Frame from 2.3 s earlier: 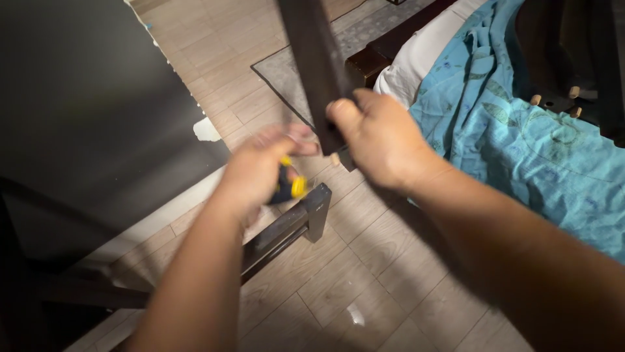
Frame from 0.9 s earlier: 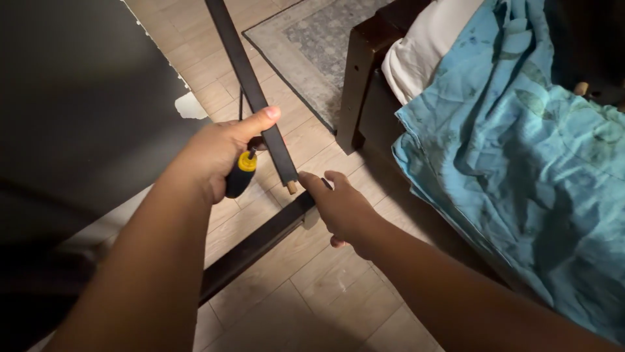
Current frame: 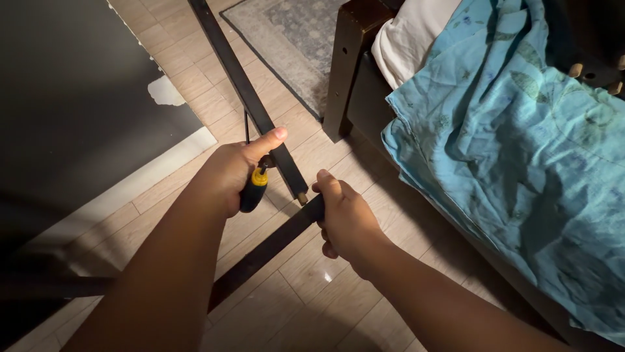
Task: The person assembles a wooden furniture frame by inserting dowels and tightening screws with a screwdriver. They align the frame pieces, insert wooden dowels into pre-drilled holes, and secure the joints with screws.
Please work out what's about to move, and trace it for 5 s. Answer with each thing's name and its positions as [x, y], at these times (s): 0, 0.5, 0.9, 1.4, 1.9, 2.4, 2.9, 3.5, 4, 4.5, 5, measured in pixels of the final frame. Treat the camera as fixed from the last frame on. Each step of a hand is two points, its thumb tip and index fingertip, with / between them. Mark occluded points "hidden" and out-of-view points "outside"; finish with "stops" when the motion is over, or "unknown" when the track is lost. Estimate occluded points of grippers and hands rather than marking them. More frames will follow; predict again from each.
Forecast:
dark wooden rail with dowel ends: [244, 90] [220, 104] [234, 136] [223, 124] [245, 117] [250, 117] [234, 124] [243, 112] [222, 116] [192, 109] [190, 126]
dark wooden chair side frame: [258, 258] [276, 294] [296, 304] [298, 305] [299, 299] [300, 299] [296, 291] [284, 284] [257, 263] [234, 271] [220, 274]
yellow and black T-handle hex driver: [258, 180] [259, 209] [269, 240] [275, 245] [289, 228] [291, 228] [289, 230] [286, 215] [254, 210] [233, 206] [220, 214]
left hand: [279, 129]/[268, 161] [292, 167]/[280, 179] [301, 196]/[282, 198] [303, 193]/[280, 192] [314, 177]/[295, 178] [317, 175]/[300, 178] [314, 173]/[292, 173] [315, 168]/[301, 178] [278, 160]/[273, 179] [258, 153]/[250, 172] [247, 164]/[240, 185]
right hand: [323, 172]/[312, 198] [347, 208]/[345, 237] [361, 219]/[337, 228] [362, 219]/[337, 228] [363, 218]/[337, 229] [363, 215]/[341, 231] [359, 206]/[348, 234] [350, 198]/[348, 229] [321, 195]/[322, 221] [302, 191]/[302, 219] [287, 202]/[286, 226]

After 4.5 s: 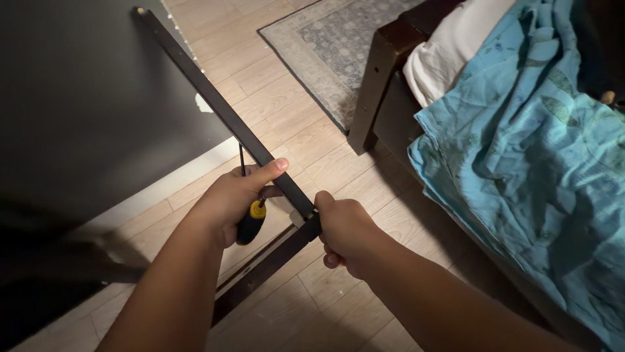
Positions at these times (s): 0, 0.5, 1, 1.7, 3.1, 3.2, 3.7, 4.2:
dark wooden rail with dowel ends: [230, 119] [228, 134] [225, 138] [224, 137] [223, 151] stops
dark wooden chair side frame: [260, 272] [245, 274] [242, 269] stops
yellow and black T-handle hex driver: [256, 211] [242, 218] [237, 223] [235, 222] [268, 161] [281, 158] [320, 111] [384, 97]
left hand: [284, 162]/[271, 180] [272, 172]/[261, 192] [264, 172]/[258, 188] [256, 161]/[253, 183] [256, 97]/[282, 99] [273, 96]/[291, 101] [264, 113]/[310, 125] [299, 147]/[323, 133]
right hand: [322, 199]/[322, 227] [307, 210]/[305, 233] [297, 208]/[303, 229] [299, 197]/[284, 223] [307, 154]/[289, 158] [316, 133]/[289, 147] [318, 122]/[304, 140] [380, 101]/[355, 113]

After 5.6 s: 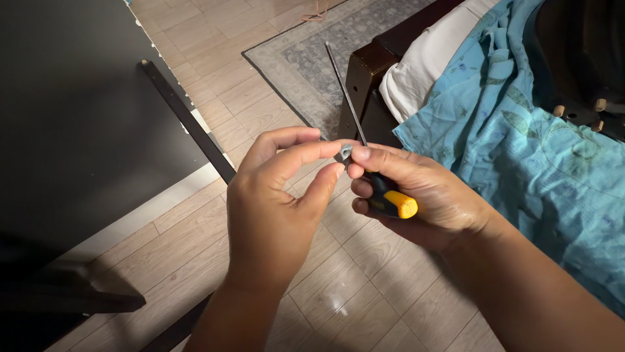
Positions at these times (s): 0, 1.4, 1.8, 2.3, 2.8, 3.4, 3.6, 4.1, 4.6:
dark wooden rail with dowel ends: [217, 160] [217, 160] [217, 160] [217, 160] [211, 168] [210, 171] [206, 167] [211, 163] [211, 164]
yellow and black T-handle hex driver: [377, 178] [355, 174] [328, 208] [317, 248] [318, 246] [312, 249] [319, 252] [308, 248] [305, 250]
small silver barrel nut: [346, 152] [312, 175] [283, 215] [261, 246] [268, 243] hidden hidden hidden hidden
left hand: [337, 167]/[334, 144] [318, 182]/[310, 158] [217, 227]/[214, 229] [257, 246]/[257, 247] [264, 243]/[264, 248] [254, 240]/[259, 235] [250, 232]/[256, 227] [247, 229]/[259, 223] [246, 226]/[259, 226]
right hand: [361, 149]/[359, 171] [330, 171]/[320, 170] [299, 198]/[293, 199] [274, 214]/[278, 219] [276, 235]/[282, 232] [268, 231]/[281, 227] [274, 229]/[286, 224] [270, 226]/[274, 241] [263, 236]/[270, 247]

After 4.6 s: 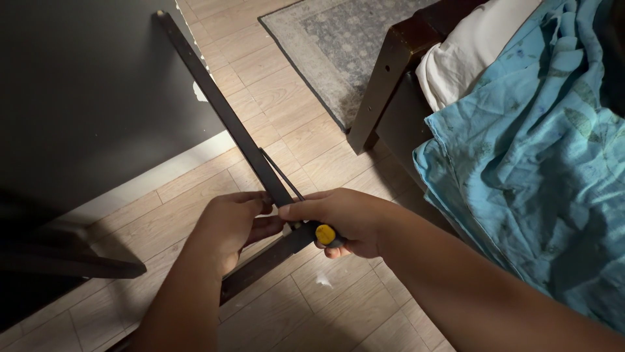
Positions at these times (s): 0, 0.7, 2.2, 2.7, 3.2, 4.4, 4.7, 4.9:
dark wooden rail with dowel ends: [236, 127] [233, 114] [247, 89] [248, 88] [247, 92] [248, 89] [248, 90] [244, 85]
yellow and black T-handle hex driver: [323, 231] [319, 234] [338, 214] [340, 213] [339, 213] [339, 208] [334, 206] [332, 207]
left hand: [260, 199]/[272, 201] [264, 196]/[273, 196] [287, 199]/[290, 199] [286, 193]/[289, 190] [290, 193]/[291, 189] [262, 175]/[276, 184] [268, 144]/[269, 166] [289, 143]/[285, 157]
right hand: [282, 211]/[285, 224] [284, 199]/[281, 214] [306, 181]/[308, 204] [307, 180]/[307, 203] [304, 179]/[305, 203] [304, 177]/[305, 198] [301, 178]/[302, 197] [301, 176]/[299, 195]

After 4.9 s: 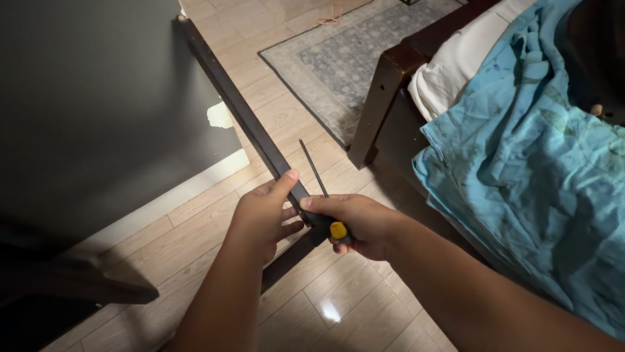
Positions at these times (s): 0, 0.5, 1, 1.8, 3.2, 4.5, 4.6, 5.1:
dark wooden rail with dowel ends: [250, 123] [251, 125] [254, 124] [254, 126] [242, 125] [257, 135] [256, 137] [245, 138]
dark wooden chair side frame: [279, 268] [279, 268] [279, 268] [279, 268] [278, 264] [268, 262] [266, 260] [270, 255]
yellow and black T-handle hex driver: [337, 227] [338, 231] [338, 232] [338, 231] [353, 233] [349, 235] [346, 234] [342, 229]
left hand: [293, 171]/[290, 184] [292, 174]/[291, 186] [295, 175]/[291, 189] [293, 174]/[292, 190] [283, 168]/[290, 189] [288, 173]/[285, 197] [285, 171]/[287, 195] [275, 173]/[282, 197]
right hand: [306, 200]/[305, 219] [310, 202]/[305, 219] [309, 202]/[307, 221] [308, 201]/[304, 217] [326, 234]/[317, 204] [320, 246]/[311, 215] [319, 245]/[310, 216] [314, 237]/[309, 216]

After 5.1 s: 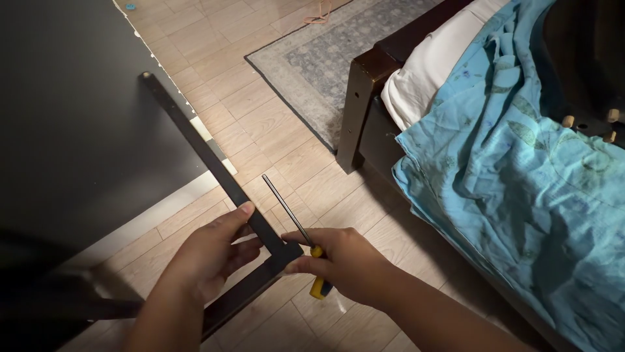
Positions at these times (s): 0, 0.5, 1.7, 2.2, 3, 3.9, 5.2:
dark wooden rail with dowel ends: [215, 166] [214, 163] [210, 149] [215, 141] [219, 136] [224, 137] [228, 141]
dark wooden chair side frame: [240, 295] [244, 292] [254, 272] [258, 250] [262, 245] [261, 252] [266, 268]
yellow and black T-handle hex driver: [318, 256] [316, 255] [386, 227] [534, 252] outside outside [616, 190]
left hand: [248, 201]/[260, 221] [248, 196]/[258, 214] [248, 186]/[246, 212] [251, 183]/[244, 210] [255, 174]/[245, 203] [257, 176]/[252, 203] [266, 185]/[257, 209]
right hand: [287, 270]/[285, 243] [284, 266]/[283, 238] [367, 229]/[363, 210] [515, 250]/[520, 229] outside outside outside

